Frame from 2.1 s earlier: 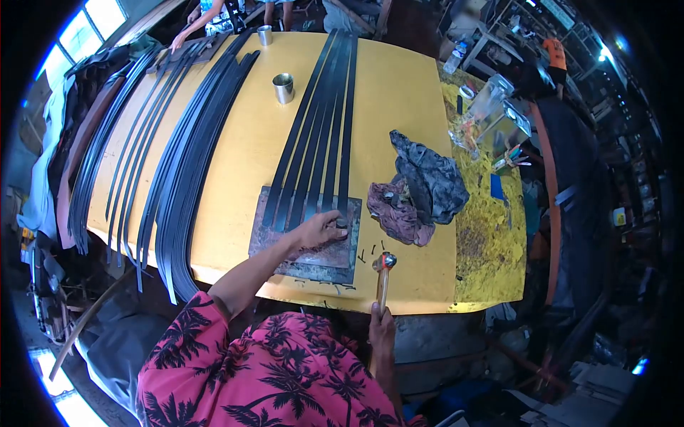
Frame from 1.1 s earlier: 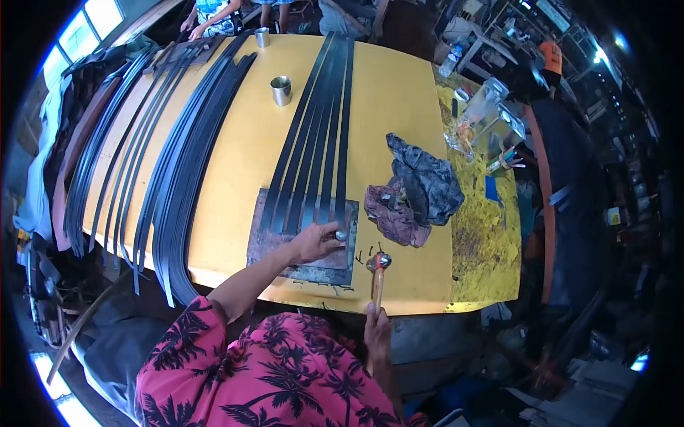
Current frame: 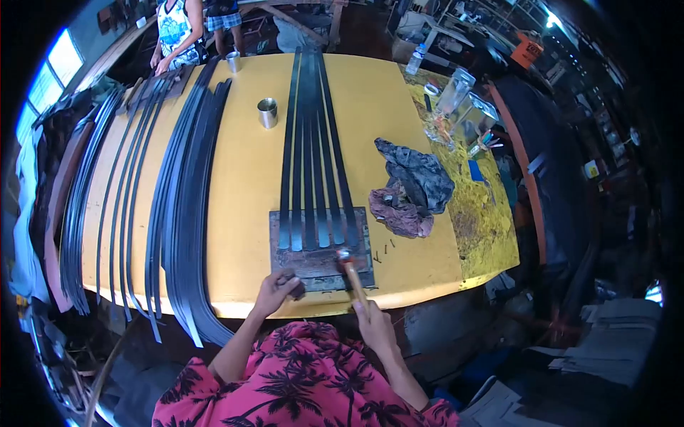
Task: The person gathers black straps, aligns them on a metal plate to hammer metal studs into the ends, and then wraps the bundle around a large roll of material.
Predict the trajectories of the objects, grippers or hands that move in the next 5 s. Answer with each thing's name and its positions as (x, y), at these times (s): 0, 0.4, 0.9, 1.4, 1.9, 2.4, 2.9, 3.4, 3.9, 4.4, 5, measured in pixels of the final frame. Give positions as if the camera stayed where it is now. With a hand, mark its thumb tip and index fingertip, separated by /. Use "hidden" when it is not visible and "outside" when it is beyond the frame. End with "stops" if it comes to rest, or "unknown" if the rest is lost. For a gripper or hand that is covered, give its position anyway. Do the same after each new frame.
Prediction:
ball-peen hammer with wooden handle: (353, 279) (251, 257) (244, 258) (249, 265) stops
small metal punch: (293, 286) (223, 284) (236, 289) (235, 292) (229, 284) stops
bundle of black straps: (313, 149) (313, 149) (313, 149) (313, 149) (309, 143) (307, 142) (307, 138) (310, 134) (310, 136) (342, 168) (368, 196)
left hand: (297, 279)/(297, 279) (213, 278)/(220, 279) (228, 279)/(232, 282) (234, 282)/(230, 285) (235, 285)/(223, 289) (283, 214)/(265, 205) (302, 199)/(293, 198) (312, 187)/(316, 190) (304, 193)/(317, 198) (357, 214)/(384, 216) (375, 229)/(403, 227)
right hand: (363, 303)/(368, 311) (253, 282)/(262, 267) (244, 292)/(251, 276) (325, 241)/(335, 235) (331, 205)/(338, 199) (314, 206)/(324, 198) (307, 204)/(321, 193) (313, 197)/(323, 188) (311, 215)/(322, 201) (384, 277)/(390, 262) (411, 315)/(416, 302)

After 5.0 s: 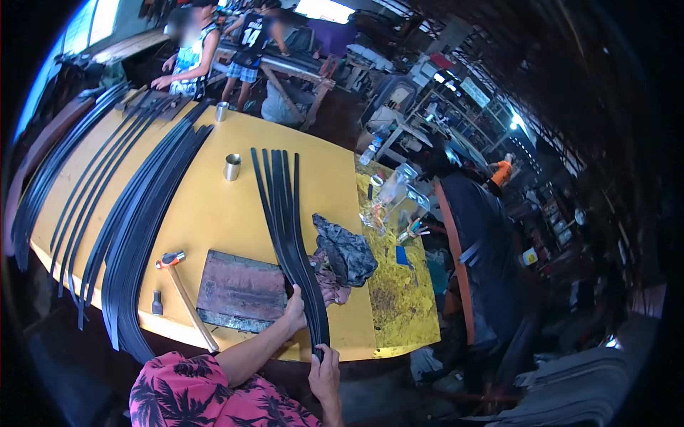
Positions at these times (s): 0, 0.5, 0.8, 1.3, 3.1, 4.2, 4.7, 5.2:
bundle of black straps: (294, 256) (303, 238) (355, 207) (269, 36) hidden hidden hidden hidden
left hand: (294, 283)/(320, 286) (292, 215)/(321, 220) (325, 153)/(361, 168) unknown
right hand: (314, 356)/(320, 346) (317, 381)/(343, 368) (346, 369)/(369, 353) (340, 319)/(345, 294) unknown

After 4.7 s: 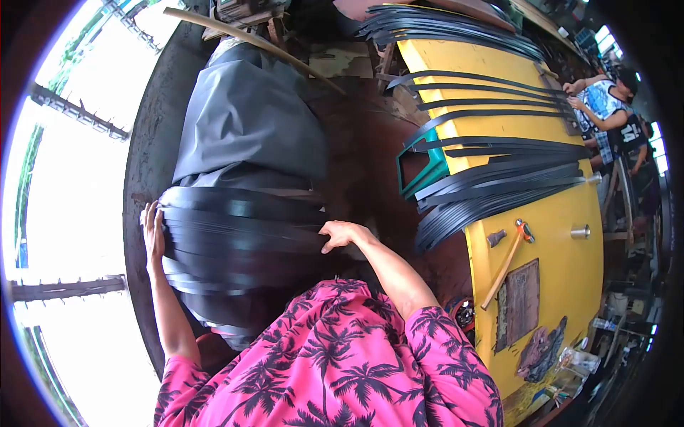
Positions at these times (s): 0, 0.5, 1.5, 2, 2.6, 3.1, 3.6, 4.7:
bundle of black straps: (242, 208) (238, 208) (182, 209) (198, 211) (231, 210) (248, 207) (262, 205) hidden
left hand: (158, 212)/(155, 201) (164, 205)/(162, 199) (156, 206)/(153, 199) (153, 208)/(155, 203) (183, 188)/(179, 188) (198, 193)/(196, 186) (202, 198)/(199, 186) (467, 205)/(474, 188)
right hand: (326, 253)/(321, 242) (320, 237)/(315, 218) (204, 208)/(202, 190) (208, 203)/(203, 189) (294, 257)/(284, 203) (328, 234)/(327, 204) (411, 257)/(414, 245) (463, 218)/(459, 214)

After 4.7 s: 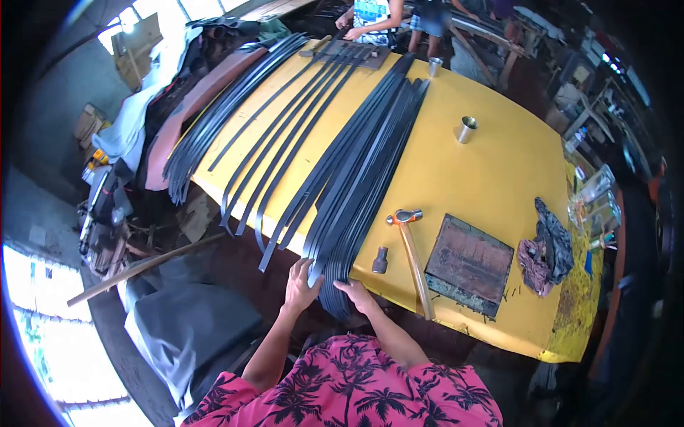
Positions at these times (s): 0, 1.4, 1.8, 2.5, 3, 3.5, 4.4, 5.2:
bundle of black straps: (371, 197) (375, 220) (379, 215) (412, 217) (449, 266) (484, 220) (496, 222) (488, 254)
left hand: (321, 278)/(311, 261) (329, 271)/(325, 240) (329, 272)/(324, 240) (401, 211)/(423, 216) (431, 205)/(452, 207) (505, 155)/(512, 162) (473, 285)/(467, 270) (483, 295)/(482, 307)
right hand: (334, 282)/(335, 276) (350, 280)/(354, 277) (368, 280)/(366, 266) (393, 327)/(404, 310) (454, 419)/(472, 390) (424, 425)/(431, 416) (456, 321)/(455, 314) (443, 353)/(464, 350)

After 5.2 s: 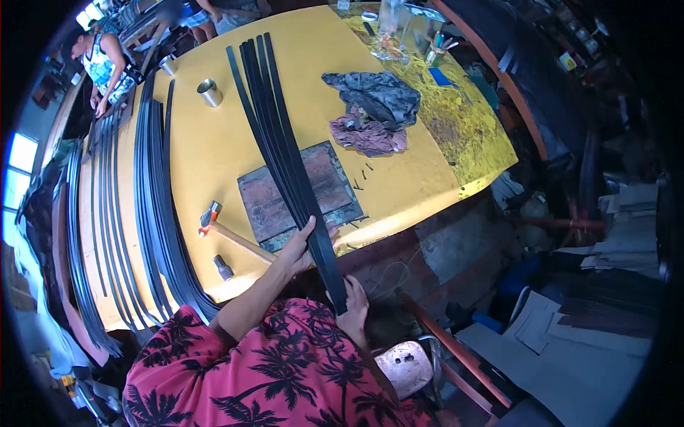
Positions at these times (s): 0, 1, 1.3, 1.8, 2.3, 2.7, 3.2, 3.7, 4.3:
bundle of black straps: (291, 176) (262, 108) (260, 105) (263, 106) (264, 105) (266, 105) (266, 106) (267, 105) (260, 104)
left hand: (313, 217)/(329, 224) (268, 159)/(276, 160) (263, 152)/(270, 157) (258, 153)/(263, 156) (298, 204)/(279, 173) (299, 200)/(289, 169) (299, 199)/(287, 169) (305, 195)/(300, 166) (266, 221)/(253, 184)
right hand: (335, 294)/(349, 276) (280, 181)/(281, 180) (276, 171)/(276, 165) (283, 175)/(285, 171) (288, 150)/(301, 137) (303, 147)/(311, 132) (302, 150)/(307, 134) (306, 146)/(309, 133) (285, 204)/(278, 178)

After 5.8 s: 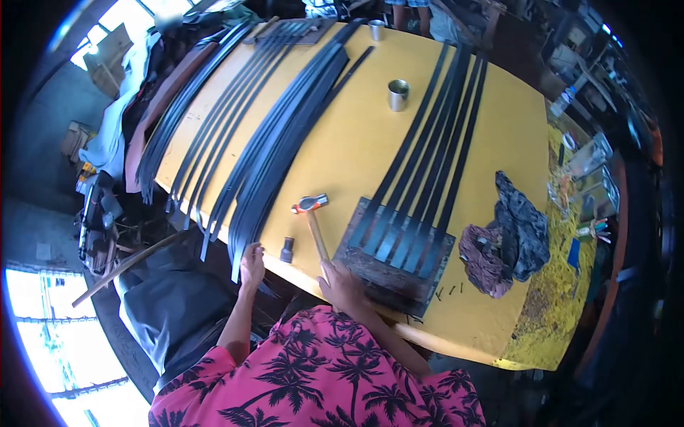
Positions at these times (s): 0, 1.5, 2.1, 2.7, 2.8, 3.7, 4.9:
ball-peen hammer with wooden handle: (320, 237) (330, 304) (328, 300) (329, 298) (329, 297) (294, 280) (345, 304)
small metal punch: (287, 250) (326, 228) (353, 229) (351, 229) (352, 229) (349, 240) (366, 239)
left hand: (260, 249)/(259, 244) (331, 226)/(337, 230) (355, 242)/(357, 237) (354, 243)/(357, 238) (354, 243)/(355, 238) (347, 250)/(355, 239) (369, 252)/(374, 245)
right hand: (319, 279)/(323, 265) (349, 312)/(355, 321) (348, 311)/(353, 321) (348, 312)/(354, 319) (348, 312)/(352, 320) (334, 302)/(347, 306) (359, 314)/(365, 322)

